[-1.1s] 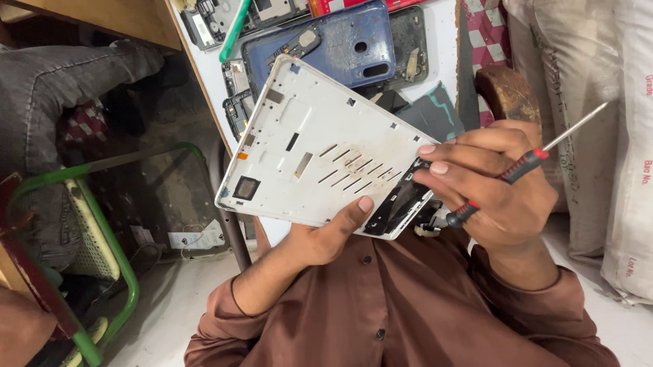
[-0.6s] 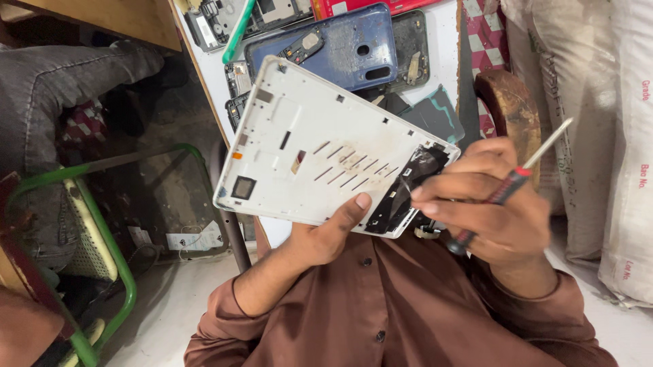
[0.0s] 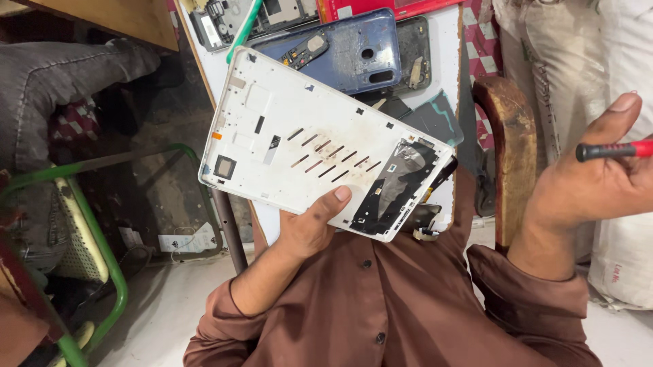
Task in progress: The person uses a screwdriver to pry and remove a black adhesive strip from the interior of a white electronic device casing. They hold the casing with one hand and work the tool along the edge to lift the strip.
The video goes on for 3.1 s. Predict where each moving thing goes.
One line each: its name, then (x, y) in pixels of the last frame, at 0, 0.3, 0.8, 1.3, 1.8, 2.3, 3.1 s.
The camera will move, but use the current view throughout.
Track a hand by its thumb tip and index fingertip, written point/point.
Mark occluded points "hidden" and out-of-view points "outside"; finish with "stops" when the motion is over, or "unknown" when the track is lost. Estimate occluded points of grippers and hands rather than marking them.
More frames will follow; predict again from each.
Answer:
white tablet casing: (321, 148) (325, 151) (329, 169) (329, 172) (326, 173) (334, 183) (334, 174)
red and black screwdriver: (627, 150) (565, 164) (536, 164) (544, 159) (537, 155) (531, 158) (522, 177)
black adhesive strip: (396, 187) (404, 185) (409, 180) (413, 180) (413, 177) (416, 184) (406, 191)
left hand: (344, 191)/(348, 166) (354, 195)/(360, 174) (364, 197)/(372, 177) (368, 196)/(376, 177) (363, 194)/(369, 175) (372, 200)/(379, 178) (369, 197)/(375, 178)
right hand: (590, 98)/(612, 95) (480, 152)/(502, 141) (416, 168)/(465, 147) (420, 164)/(473, 143) (420, 162)/(469, 142) (422, 161)/(465, 147) (414, 176)/(446, 173)

